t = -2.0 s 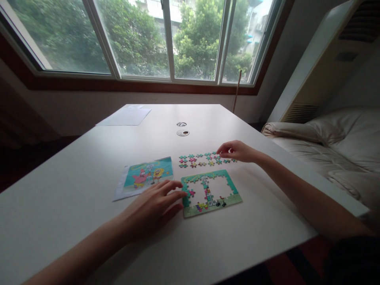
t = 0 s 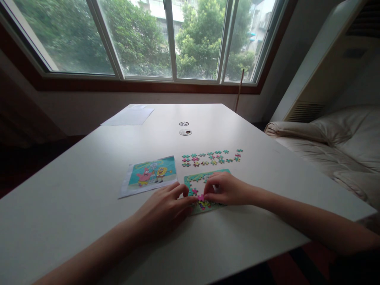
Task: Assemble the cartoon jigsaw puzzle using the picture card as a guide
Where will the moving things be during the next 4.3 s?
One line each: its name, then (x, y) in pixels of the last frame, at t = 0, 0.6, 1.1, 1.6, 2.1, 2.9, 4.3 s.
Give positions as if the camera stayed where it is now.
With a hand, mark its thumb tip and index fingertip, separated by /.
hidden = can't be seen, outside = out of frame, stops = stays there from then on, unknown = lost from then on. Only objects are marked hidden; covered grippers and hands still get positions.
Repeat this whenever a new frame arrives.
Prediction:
pink jigsaw piece: (195, 159) (195, 159) (195, 159) (195, 159) (195, 159) (194, 159) (207, 190)
left hand: (188, 206)/(201, 201) (190, 207)/(200, 201) (190, 209)/(197, 202) (195, 223)/(202, 209) (203, 237)/(209, 221) stops
right hand: (206, 199)/(207, 198) (206, 198)/(206, 198) (205, 198)/(206, 198) (215, 182)/(215, 182) (218, 184)/(217, 184) (196, 160)/(197, 158) (209, 191)/(207, 188)

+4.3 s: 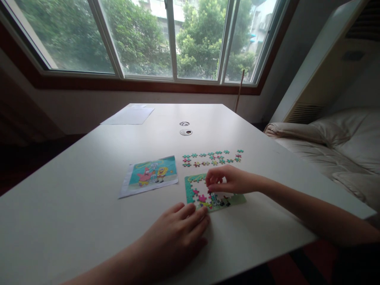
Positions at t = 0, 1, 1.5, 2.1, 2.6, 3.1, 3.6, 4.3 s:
left hand: (204, 236)/(210, 223) (205, 236)/(209, 223) (193, 219)/(202, 207) (184, 214)/(190, 214) stops
right hand: (210, 192)/(208, 189) (205, 199)/(204, 194) (205, 199)/(207, 195) (206, 198)/(209, 195) (205, 199)/(209, 197) (207, 197)/(208, 195) (218, 156)/(217, 155) (214, 160)/(215, 158)

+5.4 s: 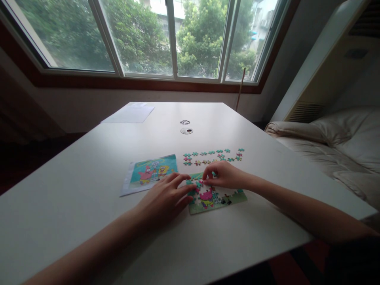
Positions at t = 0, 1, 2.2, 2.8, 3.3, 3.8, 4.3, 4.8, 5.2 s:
pink and teal jigsaw piece: (240, 154) (240, 154) (240, 154) (240, 154) (240, 154) (218, 171) (207, 187) stops
left hand: (189, 196)/(197, 188) (190, 193)/(197, 184) (185, 196)/(191, 188) (184, 197)/(190, 189) (185, 198)/(189, 190) (188, 200)/(194, 193) stops
right hand: (205, 184)/(205, 182) (203, 182)/(204, 182) (237, 155)/(237, 158) (243, 150)/(242, 152) (243, 156)/(240, 154) (220, 172)/(220, 171) (208, 188)/(208, 185) (210, 180)/(211, 178) (225, 155)/(223, 153)

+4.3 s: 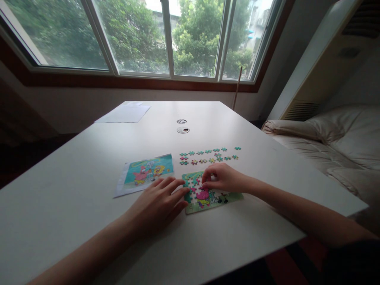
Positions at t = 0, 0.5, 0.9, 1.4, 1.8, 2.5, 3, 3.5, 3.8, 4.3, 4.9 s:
pink patterned jigsaw piece: (218, 155) (218, 155) (218, 155) (218, 154) (219, 153) (196, 176) (198, 179) (199, 181) stops
right hand: (203, 187)/(203, 185) (205, 179)/(206, 177) (221, 154)/(219, 152) (219, 155)/(218, 154) (218, 155)/(219, 154) (200, 177)/(196, 179) (200, 179)/(196, 176) (201, 183)/(202, 182) (201, 184)/(203, 181) (199, 178)/(201, 178) (187, 159)/(187, 158)

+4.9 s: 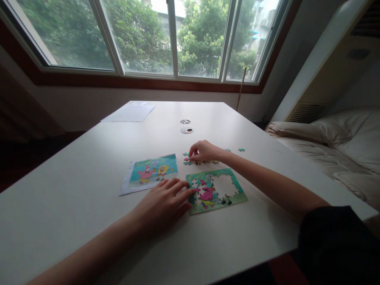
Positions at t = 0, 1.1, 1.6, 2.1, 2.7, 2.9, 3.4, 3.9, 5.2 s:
pink jigsaw piece: (188, 159) (197, 179) (198, 188) (201, 190) stops
left hand: (188, 203)/(197, 193) (188, 202)/(196, 193) (187, 202)/(196, 194) (189, 202)/(196, 192) (192, 206)/(201, 192) (189, 205)/(196, 198) (187, 215)/(194, 208) stops
right hand: (191, 160)/(191, 159) (201, 181)/(198, 181) (200, 186)/(197, 187) (219, 175)/(219, 174) (239, 188)/(229, 173) (240, 187)/(230, 173) (240, 188)/(230, 173) (240, 188)/(230, 172) (227, 150)/(222, 150)

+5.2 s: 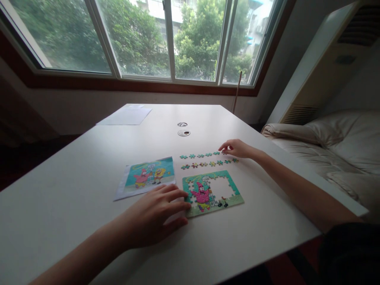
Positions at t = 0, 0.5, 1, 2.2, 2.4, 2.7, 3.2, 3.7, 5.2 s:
teal jigsaw piece: (237, 152) (237, 152) (237, 152) (225, 153) (216, 162) (208, 175) (192, 194) (191, 199) (194, 200)
left hand: (184, 220)/(192, 211) (185, 220)/(193, 212) (184, 220)/(192, 211) (184, 221)/(192, 212) (183, 223)/(192, 212) (183, 224)/(192, 213) (179, 225)/(191, 214) (179, 225)/(191, 215) (192, 231)/(199, 214)
right hand: (224, 152)/(219, 152) (226, 153)/(222, 153) (244, 150)/(242, 150) (228, 155)/(228, 153) (218, 162)/(217, 160) (209, 174)/(207, 171) (195, 203)/(191, 195) (194, 202)/(190, 195) (225, 171)/(224, 171)

